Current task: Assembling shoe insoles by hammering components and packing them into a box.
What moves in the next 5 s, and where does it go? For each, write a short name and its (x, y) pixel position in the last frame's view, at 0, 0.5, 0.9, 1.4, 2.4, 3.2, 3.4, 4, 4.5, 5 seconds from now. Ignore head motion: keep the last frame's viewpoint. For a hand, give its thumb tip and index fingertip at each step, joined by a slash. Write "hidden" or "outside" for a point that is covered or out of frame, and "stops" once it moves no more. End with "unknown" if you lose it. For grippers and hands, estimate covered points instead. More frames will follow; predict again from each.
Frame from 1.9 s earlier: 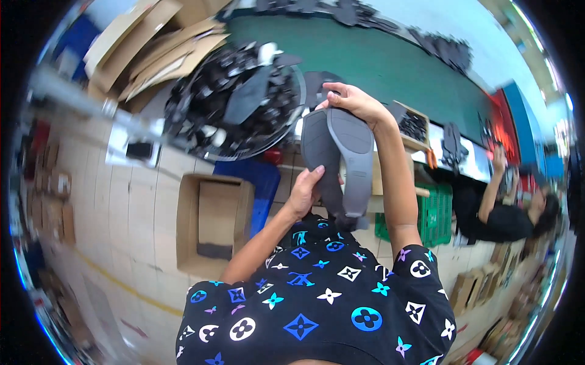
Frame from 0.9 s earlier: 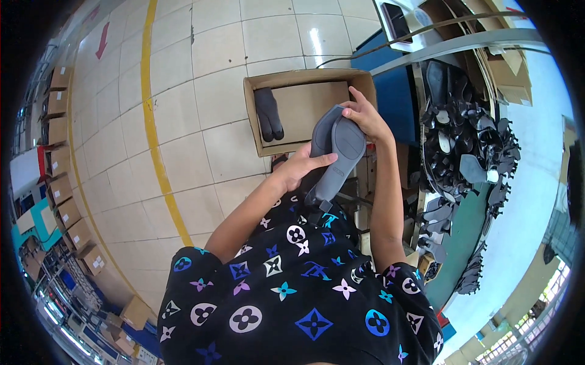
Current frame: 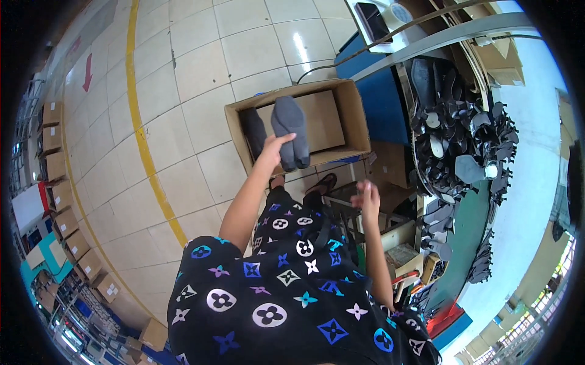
pair of dark gray heeled soles: (290, 130) (256, 126) (269, 129) stops
gray heeled sole: hidden (442, 213) (442, 213) (442, 213) (447, 206) (441, 218) (437, 218) (466, 227) (447, 232) (445, 232)
gray heeled sole: hidden (439, 249) (439, 249) (439, 249) (435, 231) (448, 247) stops
gray heeled sole: hidden hidden hidden hidden (471, 245) (471, 245) (471, 245) (471, 245) (450, 214) (445, 210)
left hand: (294, 136)/(293, 132) (260, 128)/(260, 126) (275, 120)/(271, 117) (421, 214)/(423, 213) (441, 212)/(437, 206) (434, 201)/(434, 196) (461, 198)/(460, 198) (471, 219)/(479, 208) (440, 195)/(447, 193) (475, 182)/(479, 181)
right hand: (369, 186)/(363, 183) (316, 269)/(313, 273) (359, 259)/(345, 263) (456, 229)/(454, 228) (425, 233)/(422, 234) (421, 230)/(433, 219) (419, 227)/(429, 215) (459, 231)/(454, 228) (441, 226)/(442, 227) (442, 223)/(440, 219)

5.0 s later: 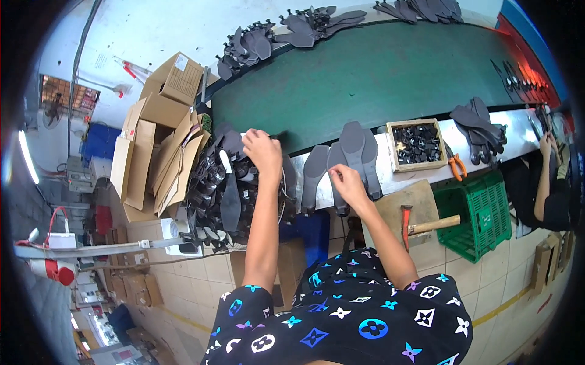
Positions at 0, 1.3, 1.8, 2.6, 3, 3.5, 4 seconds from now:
dark pointed heeled sole: hidden (224, 284) (250, 296) (285, 270) (284, 272) (275, 277) (277, 278)
gray pointed heeled sole: (289, 181) (248, 230) (236, 295) (280, 265) (281, 264) (273, 270) (277, 273)
left hand: (268, 140)/(263, 136) (240, 298)/(242, 289) (263, 298)/(260, 293) (294, 265)/(295, 264) (291, 270)/(291, 271) (291, 267)/(286, 262) (296, 272)/(292, 266)
right hand: (333, 172)/(332, 171) (259, 195)/(258, 182) (237, 278)/(237, 271) (419, 268)/(423, 262) (423, 278)/(427, 273) (425, 284)/(430, 278) (399, 293)/(402, 287)

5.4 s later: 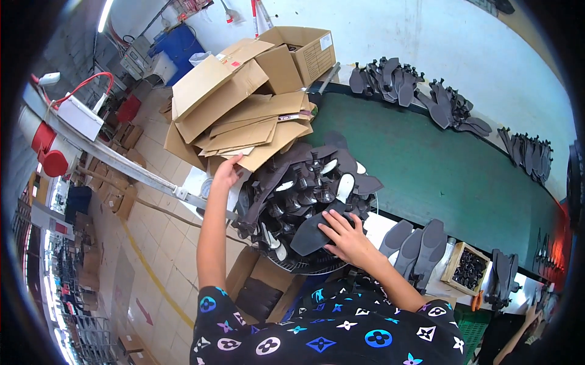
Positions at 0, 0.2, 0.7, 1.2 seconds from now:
stack of flat cardboard sheets: (259, 130) (257, 126) (251, 121) (256, 124)
left hand: (241, 155)/(244, 154) (245, 147)/(245, 147) (244, 150)/(242, 154) (250, 169)/(250, 175)
right hand: (329, 247)/(322, 226) (328, 248)/(323, 227) (329, 250)/(322, 230) (339, 238)/(336, 225)

